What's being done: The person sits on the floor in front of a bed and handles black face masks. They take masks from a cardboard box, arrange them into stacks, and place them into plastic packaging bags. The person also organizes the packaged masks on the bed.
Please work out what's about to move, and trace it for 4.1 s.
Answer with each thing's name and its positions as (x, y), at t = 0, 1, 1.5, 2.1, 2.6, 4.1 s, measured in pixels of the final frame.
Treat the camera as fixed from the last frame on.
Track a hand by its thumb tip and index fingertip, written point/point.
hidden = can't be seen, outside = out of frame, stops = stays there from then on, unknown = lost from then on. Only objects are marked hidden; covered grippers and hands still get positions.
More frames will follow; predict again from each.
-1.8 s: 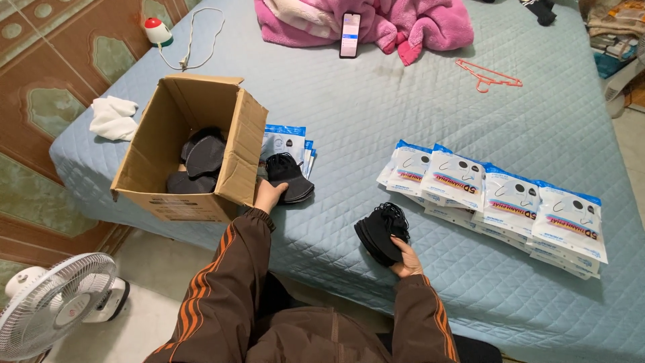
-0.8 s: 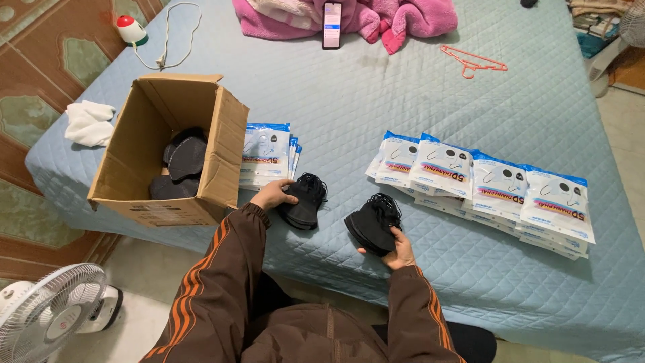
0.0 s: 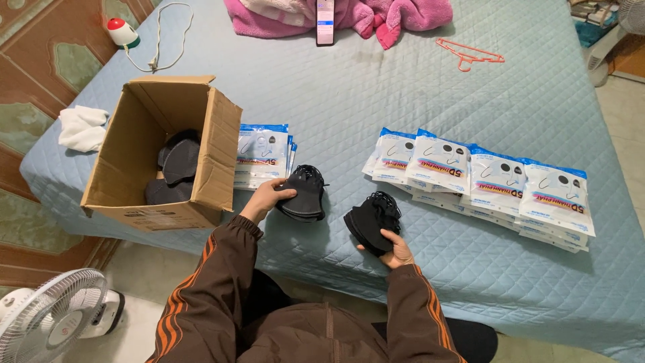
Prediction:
stack of black face masks: (303, 194) (292, 207) stops
stack of black face masks: (373, 222) (375, 227) (382, 232) (404, 232) (406, 231) (400, 234)
black face mask: hidden hidden (372, 229) (352, 182) (358, 221) (364, 226)
left hand: (301, 194)/(294, 182) (356, 226)/(347, 212) (364, 230)/(355, 219) (335, 169)/(336, 168) (370, 236)/(366, 238) (377, 240)/(373, 219)
right hand: (377, 226)/(372, 223) (375, 236)/(368, 231) (388, 230)/(372, 232) (411, 232)/(399, 231) (415, 231)/(399, 228) (398, 240)/(391, 237)

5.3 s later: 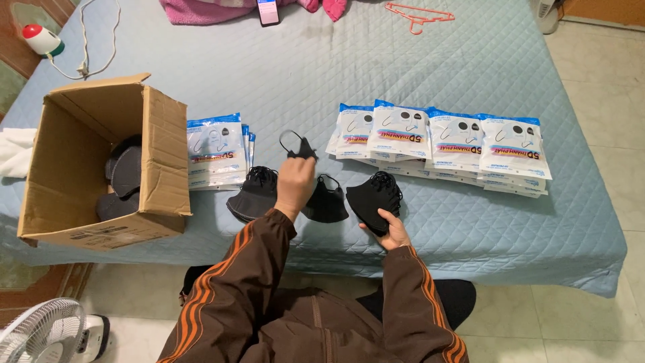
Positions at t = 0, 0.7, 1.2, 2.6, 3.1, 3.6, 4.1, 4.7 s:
stack of black face masks: (374, 202) (375, 202) (375, 202) (359, 197) (358, 196) (357, 197) (360, 198) (375, 205)
black face mask: (302, 154) (323, 184) (325, 200) stops
left hand: (312, 161)/(312, 161) (318, 181)/(318, 179) (344, 224)/(341, 220) (335, 202)/(335, 183) (329, 187)/(328, 177) (329, 177)/(328, 162) (329, 221)/(323, 196) (355, 207)/(348, 189)
right hand: (377, 207)/(368, 203) (379, 207)/(369, 204) (378, 205)/(367, 200) (359, 196)/(351, 191) (360, 198)/(351, 193) (357, 198)/(348, 192) (359, 202)/(350, 193) (374, 209)/(362, 205)

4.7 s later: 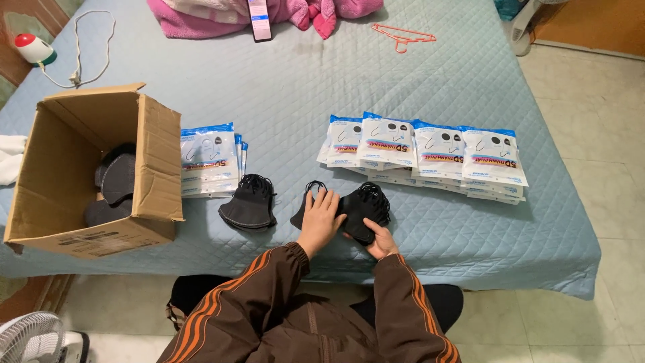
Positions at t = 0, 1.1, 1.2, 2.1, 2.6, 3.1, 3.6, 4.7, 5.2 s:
stack of black face masks: (365, 211) (367, 212) (366, 212) (339, 192) (350, 201) (361, 205) (358, 207) (360, 206) (366, 205)
black face mask: hidden hidden hidden hidden hidden hidden hidden (310, 174) (314, 203)
left hand: (346, 213)/(338, 195) (333, 227)/(330, 222) (338, 233)/(334, 220) (318, 231)/(301, 196) (320, 230)/(299, 197) (320, 231)/(299, 196) (338, 213)/(330, 191) (296, 180)/(298, 181) (324, 223)/(323, 219)
right hand: (364, 215)/(352, 211) (369, 212)/(357, 212) (367, 212)/(357, 209) (338, 197)/(334, 194) (353, 205)/(348, 200) (360, 207)/(353, 200) (355, 217)/(351, 204) (360, 211)/(354, 204) (365, 209)/(362, 204)

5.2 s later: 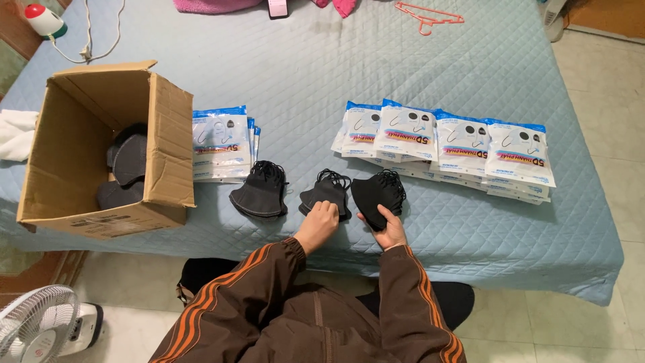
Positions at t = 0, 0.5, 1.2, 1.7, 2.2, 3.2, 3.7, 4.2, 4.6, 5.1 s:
stack of black face masks: (378, 199) (377, 199) (350, 181) (357, 189) (373, 198) (370, 199) (376, 197) (376, 197) (374, 197) (369, 199)
black face mask: hidden hidden hidden hidden hidden (356, 197) (315, 167) (323, 195) stops
left hand: (334, 214)/(333, 210) (340, 217)/(336, 198) (325, 223)/(310, 185) (326, 220)/(307, 187) (328, 216)/(316, 184) (349, 203)/(345, 188) (305, 164)/(308, 160) (334, 216)/(333, 211) (338, 216)/(334, 213) (348, 194)/(337, 178)
right hand: (377, 203)/(374, 197) (374, 202)/(370, 194) (347, 185)/(344, 180) (357, 194)/(354, 186) (370, 202)/(367, 189) (370, 206)/(367, 197) (378, 199)/(372, 194) (377, 199)/(371, 195) (374, 203)/(370, 196) (368, 211)/(369, 197)

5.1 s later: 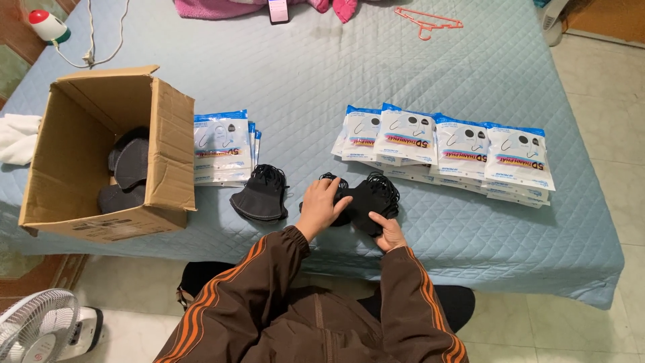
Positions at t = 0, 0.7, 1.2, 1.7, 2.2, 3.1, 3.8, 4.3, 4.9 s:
black face mask: hidden (352, 201) (307, 160) (326, 198) stops
black face mask: hidden hidden hidden hidden hidden hidden hidden (359, 200) (322, 169)
left hand: (350, 197)/(339, 181) (338, 196)/(336, 195) (295, 163)/(295, 160) (338, 216)/(335, 217) (338, 228)/(335, 193) (329, 224)/(312, 186) (347, 212)/(336, 183) (354, 212)/(351, 195) (314, 183)/(318, 173)
right hand: (369, 215)/(371, 201) (367, 214)/(367, 201) (373, 207)/(371, 200) (375, 206)/(372, 203) (372, 206)/(369, 200) (356, 205)/(358, 195) (366, 213)/(369, 201) (366, 216)/(370, 202) (377, 205)/(376, 198)

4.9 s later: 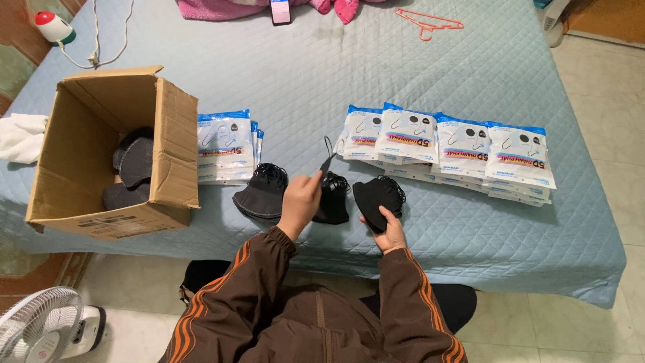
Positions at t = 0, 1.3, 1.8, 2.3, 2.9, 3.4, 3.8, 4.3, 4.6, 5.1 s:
stack of black face masks: (378, 203) (375, 204) (361, 203) (375, 203) stops
black face mask: (324, 167) (324, 202) (324, 202) (324, 202) (324, 202) (324, 202) (324, 202) (324, 202) hidden hidden
black face mask: hidden hidden hidden hidden hidden (364, 203) (356, 203) (309, 170) (325, 196) (326, 199)
left hand: (316, 182)/(320, 172) (330, 232)/(325, 187) (328, 224)/(309, 186) (329, 224)/(309, 185) (353, 214)/(348, 188) (352, 214)/(355, 195) (339, 204)/(340, 197) (300, 172)/(303, 165) (335, 212)/(336, 210) (337, 222)/(335, 221)
right hand: (378, 205)/(377, 198) (373, 205)/(371, 197) (361, 207)/(356, 199) (373, 207)/(370, 196) (373, 216)/(375, 202) (370, 214)/(373, 201) (372, 214)/(372, 203) (376, 209)/(374, 199) (379, 207)/(374, 203) (377, 207)/(372, 204)

